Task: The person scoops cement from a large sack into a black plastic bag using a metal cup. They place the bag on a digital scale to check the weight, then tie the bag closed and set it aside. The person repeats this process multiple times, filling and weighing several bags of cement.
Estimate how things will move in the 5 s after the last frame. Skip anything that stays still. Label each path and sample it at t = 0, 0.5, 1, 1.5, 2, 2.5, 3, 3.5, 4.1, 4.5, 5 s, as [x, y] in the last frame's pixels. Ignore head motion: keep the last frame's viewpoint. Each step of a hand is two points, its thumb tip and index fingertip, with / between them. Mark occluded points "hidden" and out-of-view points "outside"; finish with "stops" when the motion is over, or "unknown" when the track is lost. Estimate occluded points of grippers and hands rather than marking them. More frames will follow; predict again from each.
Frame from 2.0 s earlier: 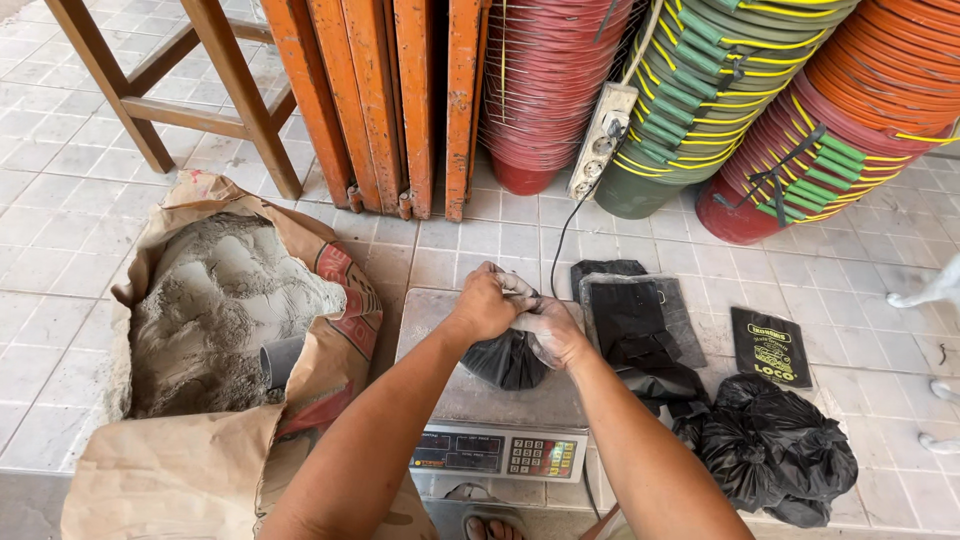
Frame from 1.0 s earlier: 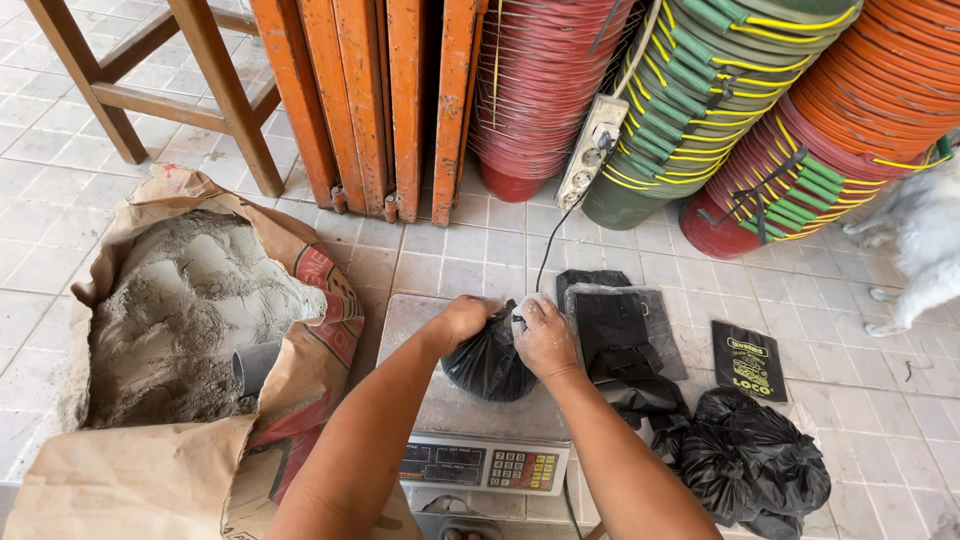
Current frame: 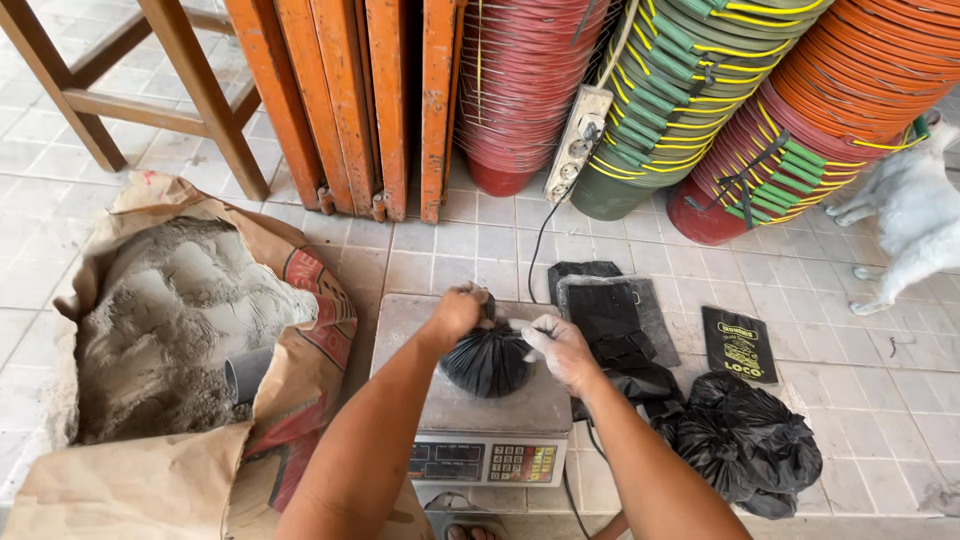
filled black plastic bag: [487, 360] [482, 364] [485, 366] [485, 362] [481, 365] [474, 365] [476, 365] [476, 364] [489, 354] [492, 366] [610, 334]
left hand: [495, 293]/[489, 295] [481, 330]/[475, 327] [514, 308]/[513, 311] [497, 332]/[495, 295] [489, 324]/[488, 313] [500, 322]/[486, 320] [489, 316]/[485, 315] [487, 317]/[489, 317] [458, 337]/[457, 332] [490, 337]/[485, 326] [601, 308]/[605, 300]
right hand: [522, 328]/[524, 333] [497, 311]/[500, 317] [505, 314]/[502, 310] [496, 309]/[498, 300] [501, 332]/[495, 329] [498, 321]/[504, 315] [499, 324]/[502, 310] [502, 328]/[501, 310] [515, 322]/[507, 313] [495, 309]/[488, 300] [642, 306]/[639, 296]

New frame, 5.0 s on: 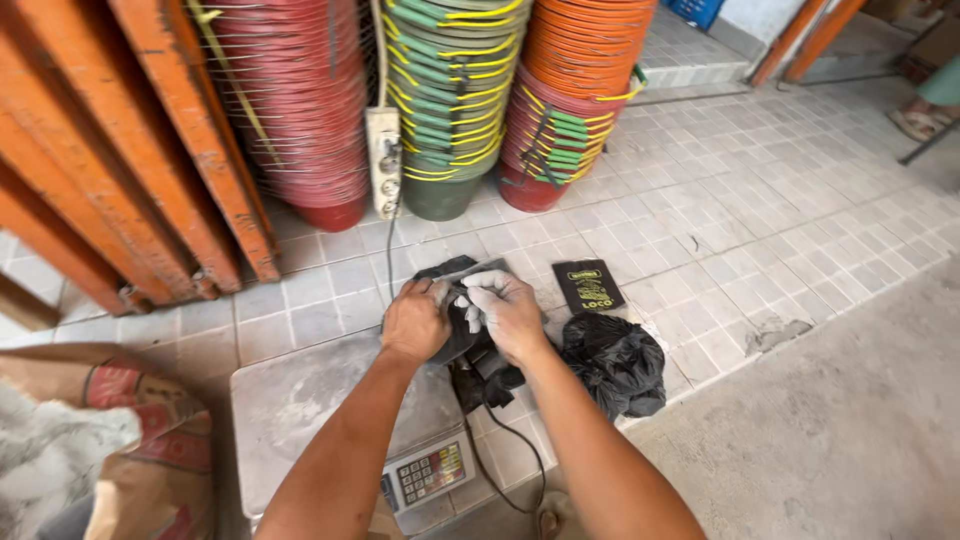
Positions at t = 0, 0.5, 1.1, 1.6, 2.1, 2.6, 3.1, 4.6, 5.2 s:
filled black plastic bag: [454, 326] [558, 326] stops
open black plastic bag: [474, 313] [474, 313] [474, 313] [475, 308] [467, 317] [479, 299] [467, 303] [515, 286] [519, 283]
left hand: [442, 305]/[444, 297] [548, 293]/[539, 301] [562, 335]/[549, 338] [487, 340]/[468, 326] [458, 340]/[450, 346] [469, 309]/[466, 301] [460, 337]/[453, 338] [502, 245]/[501, 247] [525, 307]/[522, 277]
right hand: [469, 291]/[464, 283] [652, 339]/[647, 331] [677, 348]/[669, 341] [604, 329]/[598, 320] [595, 330]/[591, 323] [599, 328]/[596, 323] [620, 345]/[619, 339] [523, 282]/[526, 287] [527, 280]/[528, 282]

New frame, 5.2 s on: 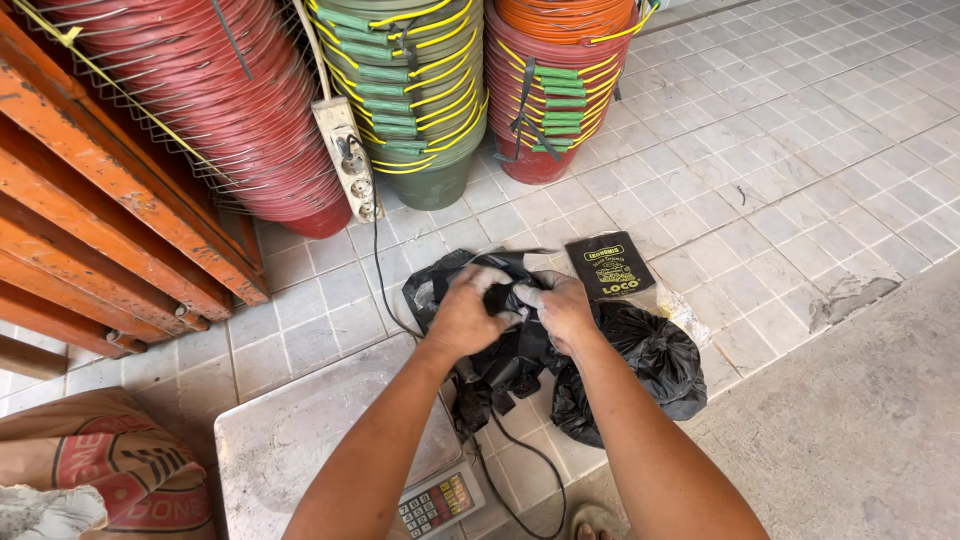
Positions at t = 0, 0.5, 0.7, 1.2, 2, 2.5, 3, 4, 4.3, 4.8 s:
open black plastic bag: [502, 293] [481, 281] [441, 306] [206, 406] outside outside outside outside outside outside
left hand: [513, 320]/[508, 282] [483, 305]/[472, 308] [450, 333]/[434, 335] [137, 429]/[146, 436] outside outside outside outside outside outside
right hand: [514, 286]/[520, 284] [471, 300]/[485, 290] [422, 306]/[439, 305] [172, 378]/[191, 403] outside outside outside outside outside outside

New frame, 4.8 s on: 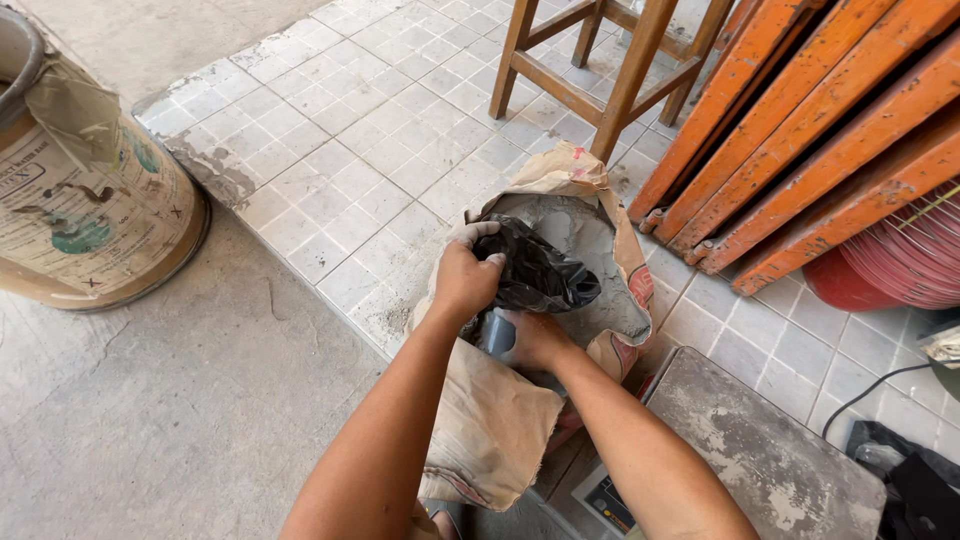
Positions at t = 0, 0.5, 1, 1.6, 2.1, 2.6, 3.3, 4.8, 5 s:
open black plastic bag: [537, 270] [543, 267] [531, 268] [536, 324] [524, 293] [502, 303] [502, 295] [508, 317] [521, 319]
gray metal cup: [501, 333] [525, 342] [526, 337] [557, 296] [538, 294] [529, 275] [598, 275] [561, 325] [571, 299]
left hand: [502, 256]/[501, 227] [503, 254]/[511, 235] [498, 267]/[489, 224] [509, 309]/[515, 267] [518, 318]/[528, 258] [496, 311]/[490, 251] [460, 281]/[463, 235] [469, 315]/[484, 269] [479, 316]/[491, 265]
right hand: [493, 357]/[493, 320] [520, 356]/[525, 334] [544, 330]/[553, 326] [572, 283]/[572, 286] [519, 309]/[533, 291] [527, 307]/[518, 285] [582, 288]/[618, 259] [562, 348]/[558, 309] [569, 329]/[569, 287]

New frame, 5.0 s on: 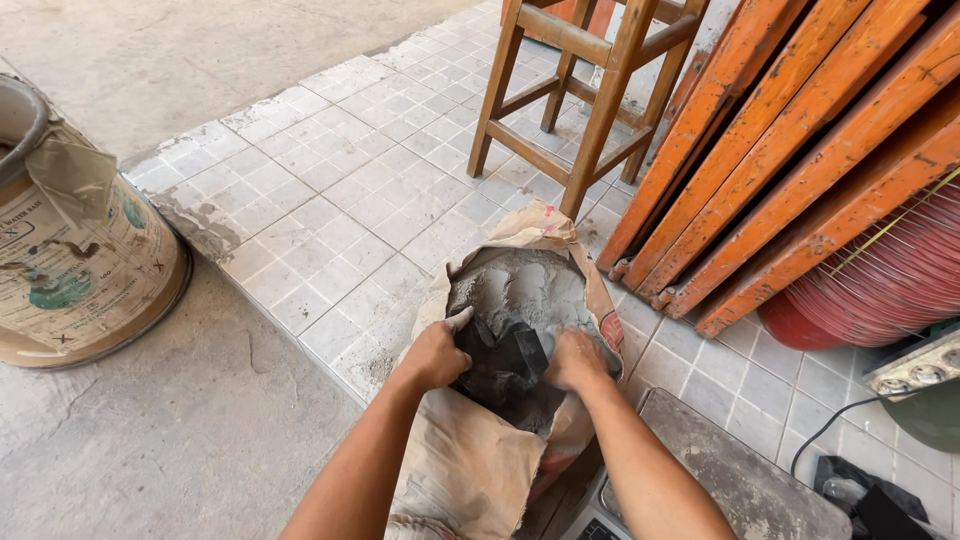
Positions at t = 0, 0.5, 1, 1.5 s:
gray metal cup: [549, 345] [567, 288] [565, 312] hidden
right hand: [548, 374]/[546, 333] [557, 300]/[552, 281] [560, 329]/[559, 318] [536, 355]/[541, 348]

